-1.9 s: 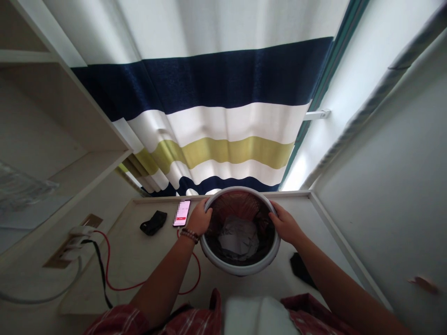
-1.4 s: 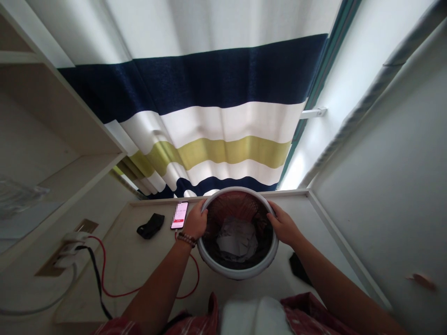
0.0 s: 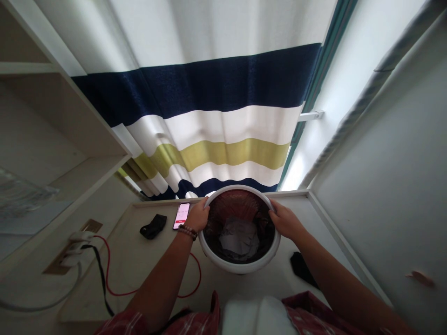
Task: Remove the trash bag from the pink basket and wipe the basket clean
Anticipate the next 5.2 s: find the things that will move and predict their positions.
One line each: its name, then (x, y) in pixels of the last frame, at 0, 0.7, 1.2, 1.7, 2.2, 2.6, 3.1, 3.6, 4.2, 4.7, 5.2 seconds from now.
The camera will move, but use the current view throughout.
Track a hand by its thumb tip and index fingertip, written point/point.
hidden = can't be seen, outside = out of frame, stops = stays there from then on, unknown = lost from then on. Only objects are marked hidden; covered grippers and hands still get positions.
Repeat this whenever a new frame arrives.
left hand: (209, 206)/(211, 197) (212, 204)/(210, 197) (214, 205)/(211, 198) (209, 215)/(205, 204) (204, 226)/(202, 213) (204, 226)/(200, 209) (204, 223)/(202, 211) (203, 226)/(201, 213) (203, 227)/(201, 214) (203, 226)/(201, 213) (205, 221)/(205, 210)
right hand: (271, 211)/(264, 200) (272, 212)/(264, 201) (271, 212)/(264, 202) (274, 216)/(270, 208) (280, 227)/(277, 212) (284, 225)/(280, 209) (280, 225)/(279, 211) (278, 230)/(277, 214) (278, 228)/(277, 212) (279, 227)/(277, 213) (285, 223)/(283, 209)

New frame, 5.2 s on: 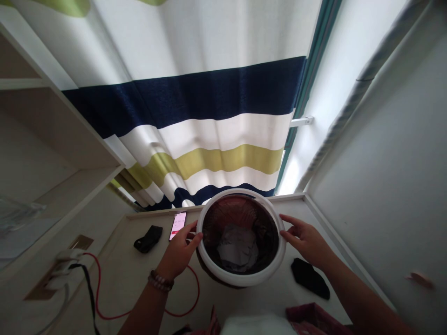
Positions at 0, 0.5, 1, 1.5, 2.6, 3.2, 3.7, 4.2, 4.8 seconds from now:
white plastic rim ring: (241, 237) (265, 237) (374, 208) (336, 210) (310, 205) (294, 213) (287, 218) (291, 226) (291, 226)
left hand: (201, 233)/(201, 220) (218, 235)/(220, 222) (231, 231)/(233, 216) (208, 228)/(203, 216) (208, 226)/(203, 215) (206, 227)/(202, 216) stops
right hand: (282, 231)/(280, 216) (297, 231)/(298, 215) (345, 237)/(346, 227) (340, 243)/(346, 237) (319, 236)/(325, 231) (313, 239)/(320, 234) (313, 243)/(319, 238) (319, 242)/(320, 250) (281, 225)/(274, 228)

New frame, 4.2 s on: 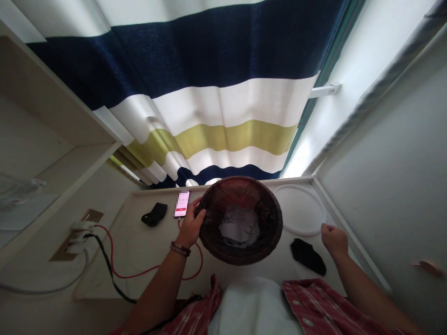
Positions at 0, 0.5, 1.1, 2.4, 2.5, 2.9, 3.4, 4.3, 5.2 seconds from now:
left hand: (205, 210)/(201, 198) (205, 210)/(201, 198) (199, 209)/(204, 211) (187, 205)/(186, 206) (187, 202)/(186, 205) (194, 202)/(191, 196) (188, 233)/(192, 209) (207, 257)/(205, 223) (202, 226)/(196, 211)
right hand: (322, 226)/(322, 232) (286, 209)/(278, 211) (288, 210)/(283, 212) (315, 204)/(297, 195) (315, 201)/(298, 190) (311, 199)/(299, 180) (314, 233)/(288, 217) (297, 232)/(290, 232) (302, 214)/(306, 227)

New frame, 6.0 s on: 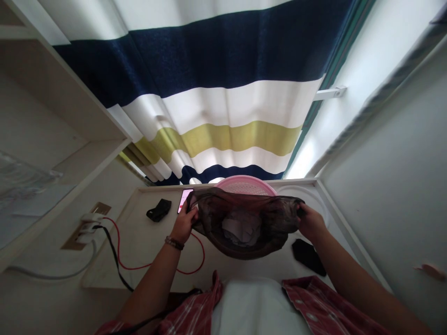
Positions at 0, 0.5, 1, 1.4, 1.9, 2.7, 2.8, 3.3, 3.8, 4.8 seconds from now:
black trash bag: (244, 225) (243, 206) (244, 207) (245, 201) (245, 202) (243, 202) (244, 199) (243, 195) (243, 192) (242, 182)
left hand: (199, 208)/(196, 197) (201, 190)/(201, 185) (192, 185)/(192, 193) (200, 179)/(201, 171) (206, 195)/(206, 178) (205, 183)/(202, 164) (205, 178)/(202, 160) (213, 186)/(211, 167) (217, 183)/(219, 174) (218, 170)/(219, 169)
right hand: (299, 203)/(298, 209) (303, 190)/(301, 192) (304, 189)/(302, 191) (320, 178)/(311, 168) (312, 195)/(306, 173) (297, 180)/(294, 155) (296, 174)/(293, 149) (280, 180)/(275, 168) (274, 187)/(267, 176) (271, 175)/(266, 168)

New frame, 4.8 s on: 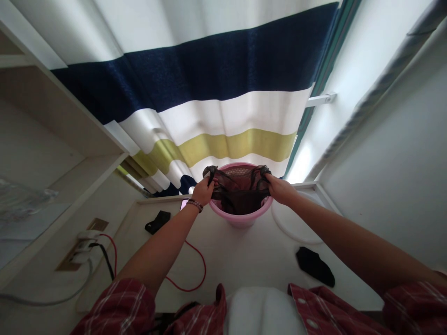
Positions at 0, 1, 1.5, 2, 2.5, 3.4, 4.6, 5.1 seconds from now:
black trash bag: (240, 192) (240, 204) (239, 191) (239, 190) (239, 197) (239, 200) (242, 145) (253, 138)
left hand: (216, 182)/(217, 180) (195, 199)/(200, 205) (201, 183)/(202, 177) (205, 185)/(207, 180) (200, 201)/(198, 191) (189, 200)/(193, 204) (182, 54)/outside unknown
right hand: (269, 184)/(263, 176) (288, 190)/(288, 195) (283, 171)/(279, 172) (276, 180)/(273, 182) (291, 194)/(287, 197) (302, 186)/(301, 191) unknown

